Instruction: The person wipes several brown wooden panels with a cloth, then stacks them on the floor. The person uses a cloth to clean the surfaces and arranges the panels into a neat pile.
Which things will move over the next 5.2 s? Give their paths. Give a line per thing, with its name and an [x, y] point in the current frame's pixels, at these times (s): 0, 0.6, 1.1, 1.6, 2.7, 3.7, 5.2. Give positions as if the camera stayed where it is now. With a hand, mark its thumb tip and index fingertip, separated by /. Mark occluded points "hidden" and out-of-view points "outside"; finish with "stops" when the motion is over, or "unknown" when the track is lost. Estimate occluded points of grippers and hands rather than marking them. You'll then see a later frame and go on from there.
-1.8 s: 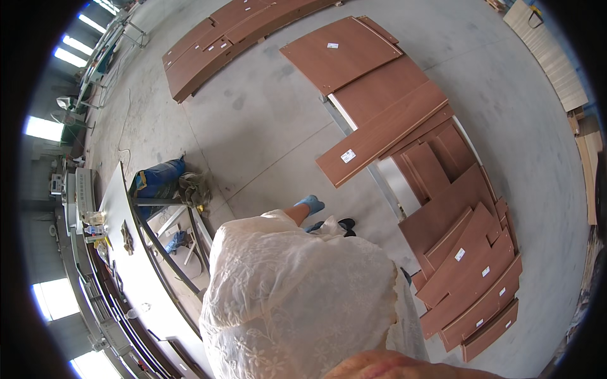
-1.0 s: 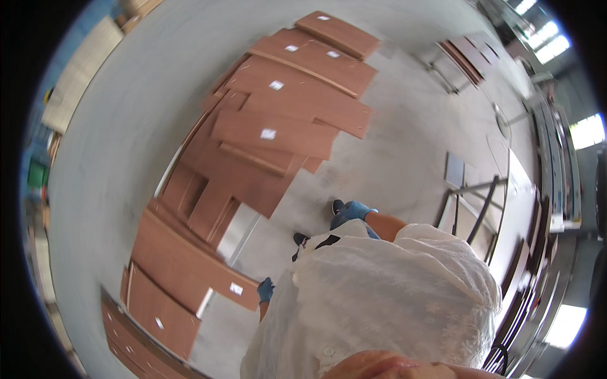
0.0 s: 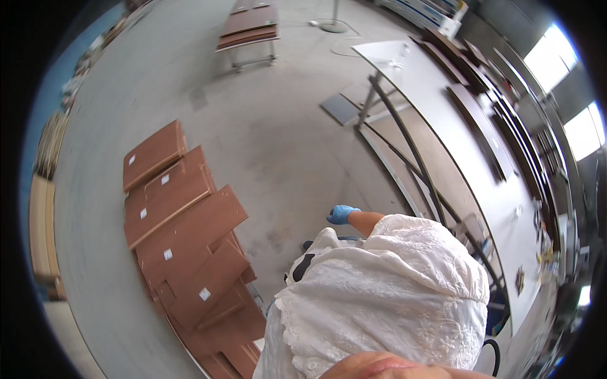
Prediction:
left hand: [272, 295]/[272, 300] [260, 274]/[259, 278] [265, 281]/[264, 286] [273, 283]/[273, 288] [278, 323]/[282, 325] [300, 345]/[307, 344] outside
right hand: [329, 219]/[333, 217] [357, 229]/[361, 229] [349, 225]/[351, 225] [352, 215]/[354, 216] [322, 235]/[326, 234] [311, 270]/[317, 268] outside

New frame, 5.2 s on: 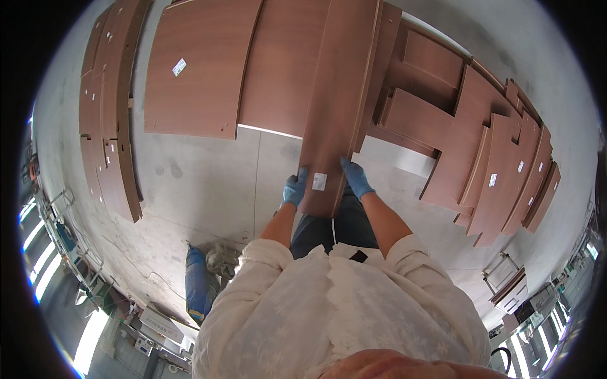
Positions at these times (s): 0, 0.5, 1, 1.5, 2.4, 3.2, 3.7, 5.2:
long narrow brown panel: [340, 95] [290, 59] [257, 61] [235, 43] [235, 43] [244, 38] [205, 33] [276, 117]
large square brown panel: [197, 68] [197, 68] [183, 59] [167, 60] [178, 63] [203, 49] [224, 112] [224, 112]
left hand: [304, 169]/[299, 182] [259, 126]/[257, 143] [190, 112]/[205, 114] [179, 114]/[191, 113] [128, 132]/[139, 124] [147, 103]/[155, 100] [158, 78]/[160, 80] [520, 297]/[518, 296]
right hand: [338, 161]/[343, 165] [294, 115]/[304, 124] [257, 108]/[268, 118] [190, 73]/[195, 83] [212, 68]/[217, 80] [227, 66]/[240, 73] [192, 76]/[198, 79] [505, 317]/[501, 316]

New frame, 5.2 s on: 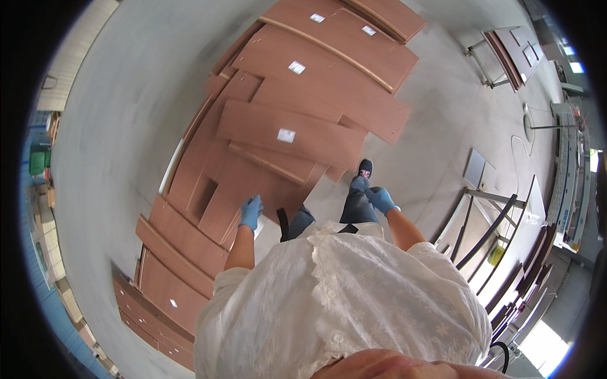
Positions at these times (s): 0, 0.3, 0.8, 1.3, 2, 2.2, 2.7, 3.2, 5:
brown panel with a groove: [340, 45] [340, 45] [340, 45] [340, 45] [340, 45] [340, 45] [340, 45] [340, 45] [265, 96]
brown panel with drilled holes: [322, 85] [322, 85] [322, 85] [322, 85] [322, 85] [322, 85] [322, 85] [322, 85] [253, 140]
left hand: [258, 195]/[258, 198] [267, 203]/[267, 207] [283, 215]/[284, 216] [325, 328]/[329, 326] [352, 330]/[355, 327] [354, 326]/[358, 324] [339, 303]/[342, 303] [354, 90]/[354, 95] [278, 174]/[290, 182]
right hand: [365, 190]/[368, 192] [381, 186]/[384, 189] [374, 186]/[379, 188] [398, 238]/[398, 236] [398, 252]/[402, 250] [390, 259]/[393, 255] [401, 211]/[407, 212] [407, 41]/[412, 43] [311, 105]/[319, 109]

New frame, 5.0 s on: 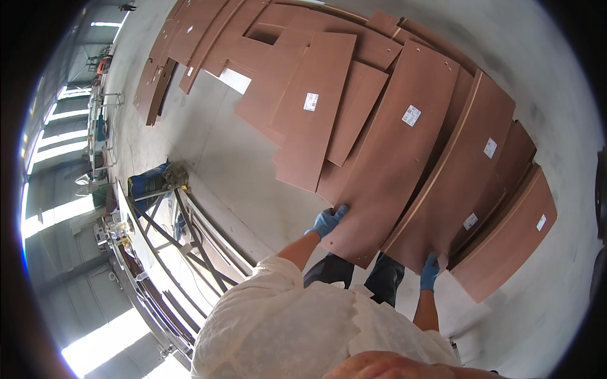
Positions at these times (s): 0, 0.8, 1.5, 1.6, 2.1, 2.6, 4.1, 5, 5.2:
brown panel with a groove: [457, 175] [432, 178] [392, 174] [387, 176] [328, 204] [214, 210] [193, 229] [205, 248] [202, 255]
brown panel with drilled holes: [396, 156] [400, 149] [433, 176] [431, 158] [327, 217] [160, 215] [162, 234] [183, 244] [178, 252]
beige cloth: [126, 241] [126, 241] [126, 241] [126, 241] [126, 241] [126, 241] [126, 241] [169, 269] [165, 277]
left hand: [344, 208]/[336, 214] [360, 243]/[359, 244] [353, 262]/[351, 253] [348, 260]/[342, 252] [250, 305]/[252, 293] [190, 301]/[194, 292] [173, 275]/[178, 276] [173, 270]/[172, 268] [167, 283]/[168, 283]
right hand: [433, 250]/[426, 256] [398, 284]/[397, 286] [431, 208]/[428, 204] [415, 192]/[416, 188] [284, 263]/[291, 251] [176, 262]/[183, 253] [169, 244]/[176, 241] [195, 263]/[193, 258] [184, 264]/[191, 261]

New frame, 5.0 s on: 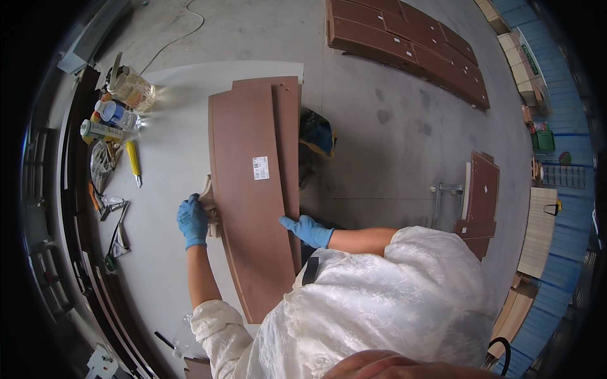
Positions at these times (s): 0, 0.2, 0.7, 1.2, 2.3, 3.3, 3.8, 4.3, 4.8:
brown panel with a groove: [249, 194] [242, 203] [259, 215] [263, 218] [231, 210] [213, 213] stops
brown panel with drilled holes: [289, 180] [282, 191] [293, 173] [287, 239] stops
beige cloth: [208, 207] [155, 208] [129, 231] [129, 231] [129, 231] [208, 245] [253, 251] [248, 227] [249, 241]
left hand: [195, 208]/[193, 198] [140, 220]/[140, 222] [198, 247]/[175, 243] [229, 258]/[231, 271] [188, 238]/[193, 249] [169, 262]/[159, 263] [233, 253]/[235, 241] [211, 241]/[197, 237] [239, 261]/[236, 245]
right hand: [286, 232]/[284, 220] [275, 226]/[288, 227] [290, 243]/[304, 234] [294, 243]/[264, 229] [177, 231]/[160, 215] [225, 229]/[220, 229] [248, 242]/[247, 237] [251, 215]/[248, 217] [254, 181]/[240, 190]

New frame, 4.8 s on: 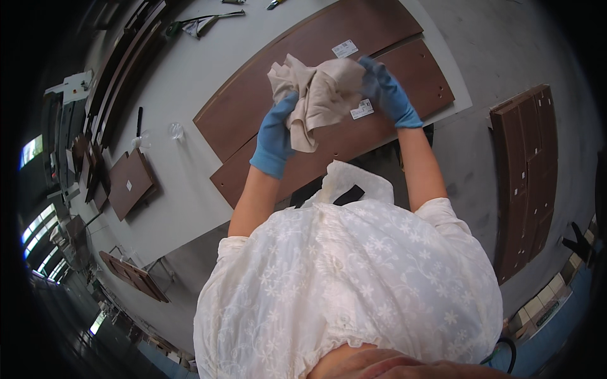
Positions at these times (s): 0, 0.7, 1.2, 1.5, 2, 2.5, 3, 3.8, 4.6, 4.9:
beige cloth: [313, 95] [327, 118] [314, 125] [291, 109] [287, 109] [282, 116] [273, 125] [349, 61] [287, 55] [271, 79]
clear plastic bottle with white cap: [161, 135] [161, 135] [176, 130] [208, 146] [230, 187] [221, 193] [214, 198] [164, 138] [170, 101] [170, 101]
left hand: [286, 98]/[299, 87] [286, 135]/[259, 117] [187, 116]/[173, 121] [226, 134]/[224, 122] [255, 153]/[273, 159] [248, 154]/[268, 162] [247, 158]/[263, 163] [201, 110]/[189, 100] [223, 100]/[206, 101] [261, 125]/[236, 116]
right hand: [375, 65]/[351, 61] [330, 105]/[318, 98] [323, 110]/[310, 107] [300, 96]/[289, 96] [295, 97]/[281, 94] [293, 102]/[280, 103] [284, 109]/[267, 113] [341, 53]/[338, 49] [277, 66]/[275, 52] [272, 86]/[256, 80]

